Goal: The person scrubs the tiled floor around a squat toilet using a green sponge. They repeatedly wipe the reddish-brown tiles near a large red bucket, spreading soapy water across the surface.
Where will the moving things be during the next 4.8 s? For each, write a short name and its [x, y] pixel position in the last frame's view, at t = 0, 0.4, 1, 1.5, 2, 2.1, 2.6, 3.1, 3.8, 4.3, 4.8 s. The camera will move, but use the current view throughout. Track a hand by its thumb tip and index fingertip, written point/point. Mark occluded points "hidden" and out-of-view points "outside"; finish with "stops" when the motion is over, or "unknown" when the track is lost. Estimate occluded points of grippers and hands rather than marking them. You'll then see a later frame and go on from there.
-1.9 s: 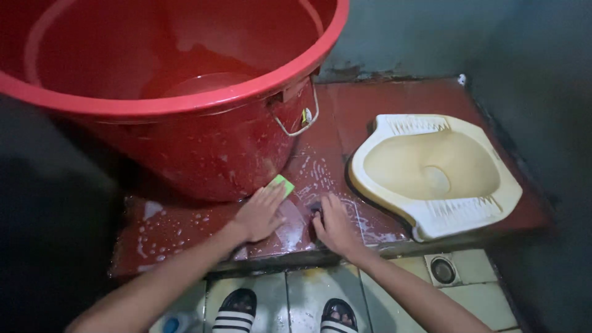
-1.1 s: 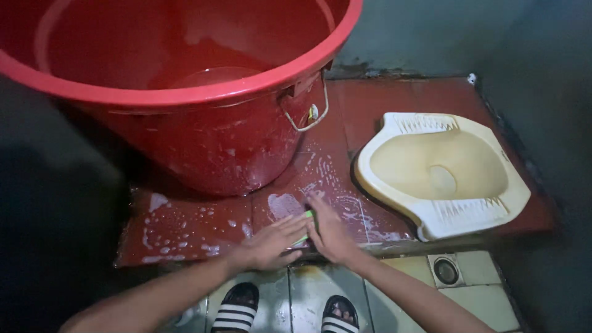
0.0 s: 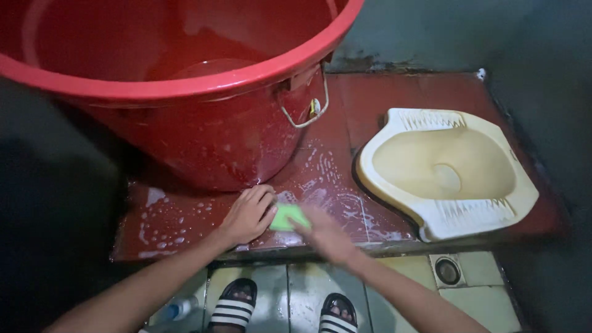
green scrubbing sponge: [290, 217] [288, 219] [310, 192] [311, 189] [314, 188] [322, 181] [315, 189] [309, 198] [309, 207] [322, 201] [293, 214]
left hand: [276, 210]/[273, 203] [280, 212]/[277, 204] [279, 212]/[274, 207] [279, 213]/[277, 204] [279, 212]/[277, 203] [280, 213]/[279, 203] [281, 213]/[277, 204] [282, 215]/[278, 206] [284, 216]/[280, 206] [282, 212]/[277, 204] [258, 212]/[255, 205]
right hand: [295, 230]/[294, 213] [294, 230]/[288, 213] [310, 207]/[311, 189] [310, 203]/[313, 185] [311, 204]/[313, 187] [322, 197]/[321, 182] [313, 205]/[312, 188] [303, 213]/[311, 200] [308, 216]/[312, 201] [320, 219]/[323, 200] [299, 229]/[294, 208]

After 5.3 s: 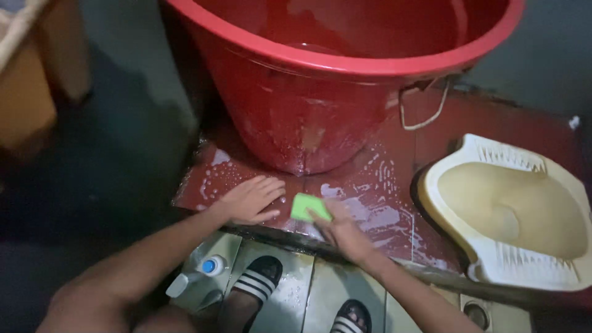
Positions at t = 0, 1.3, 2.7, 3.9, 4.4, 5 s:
green scrubbing sponge: [312, 209] [300, 223] [347, 193] [371, 198] [375, 203] [357, 210]
left hand: [280, 214]/[284, 192] [273, 237]/[286, 194] [288, 212]/[290, 192] [300, 227]/[310, 202] [302, 226]/[313, 206] [307, 227]/[320, 203]
right hand: [320, 228]/[306, 211] [306, 233]/[310, 212] [333, 215]/[336, 193] [361, 210]/[361, 194] [363, 215]/[360, 197] [349, 223]/[344, 205]

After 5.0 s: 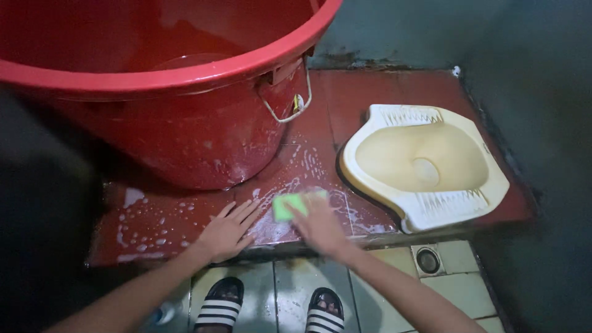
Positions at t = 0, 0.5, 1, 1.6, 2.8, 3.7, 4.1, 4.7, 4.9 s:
green scrubbing sponge: [296, 205] [287, 212] [283, 218] [284, 214] [316, 205] [333, 216] [342, 202] [234, 217] [236, 226]
left hand: [255, 238]/[262, 210] [256, 236]/[261, 210] [255, 237]/[262, 211] [256, 236]/[262, 210] [254, 241]/[261, 211] [241, 226]/[241, 210] [223, 224]/[223, 219] [216, 217]/[215, 210] [216, 220]/[213, 211]
right hand: [292, 221]/[283, 205] [285, 224]/[275, 206] [287, 224]/[276, 207] [282, 229]/[269, 212] [312, 221]/[307, 203] [329, 233]/[320, 214] [338, 218]/[330, 202] [236, 236]/[222, 224] [244, 238]/[234, 225]

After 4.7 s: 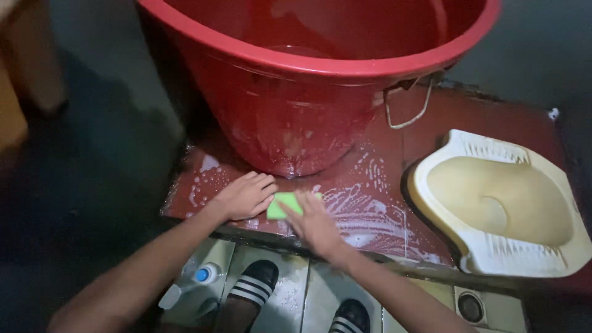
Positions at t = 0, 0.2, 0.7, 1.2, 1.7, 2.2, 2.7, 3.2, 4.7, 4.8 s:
green scrubbing sponge: [290, 204] [289, 213] [303, 202] [316, 199] [319, 210] [248, 197] [251, 200] [207, 186] [282, 208] [280, 204]
dark scouring pad: hidden hidden hidden hidden [344, 221] [343, 231] [334, 230] [333, 231] [331, 226] [333, 226]
left hand: [274, 200]/[273, 193] [274, 202]/[271, 193] [284, 206]/[280, 195] [291, 211]/[287, 199] [308, 233]/[323, 211] [248, 219]/[249, 194] [253, 221]/[247, 196] [220, 200]/[210, 184] [268, 223]/[279, 214] [264, 222]/[278, 206]
right hand: [288, 222]/[277, 208] [295, 226]/[287, 212] [300, 220]/[298, 195] [312, 218]/[308, 195] [334, 219]/[330, 209] [338, 224]/[335, 222] [331, 228]/[327, 227] stops

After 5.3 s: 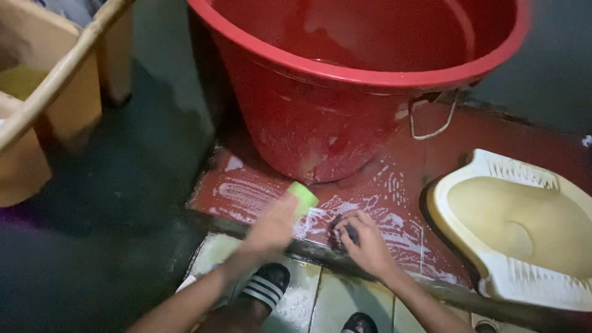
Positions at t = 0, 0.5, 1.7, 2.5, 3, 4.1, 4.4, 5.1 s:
green scrubbing sponge: [299, 201] [251, 175] [340, 190] [360, 182] [317, 194] [331, 194] [295, 187] [318, 192]
left hand: [287, 218]/[294, 209] [252, 196]/[255, 180] [291, 219]/[298, 210] [285, 215]/[288, 205] [257, 195]/[254, 190] [260, 191]/[256, 188] [271, 184]/[267, 182] [292, 192]/[289, 188]
right hand: [343, 230]/[339, 229] [347, 231]/[344, 231] [354, 209]/[344, 190] [345, 198]/[352, 181] [303, 204]/[311, 189] [322, 211]/[323, 201] [283, 202]/[284, 191] [308, 207]/[306, 192]

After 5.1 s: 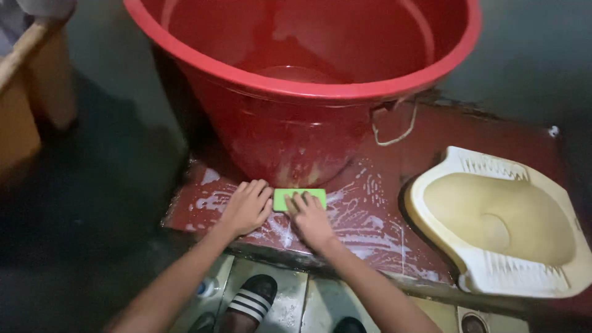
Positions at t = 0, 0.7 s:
left hand: [272, 201]/[269, 197] [285, 210]/[282, 204]
right hand: [290, 215]/[287, 200] [296, 227]/[298, 207]

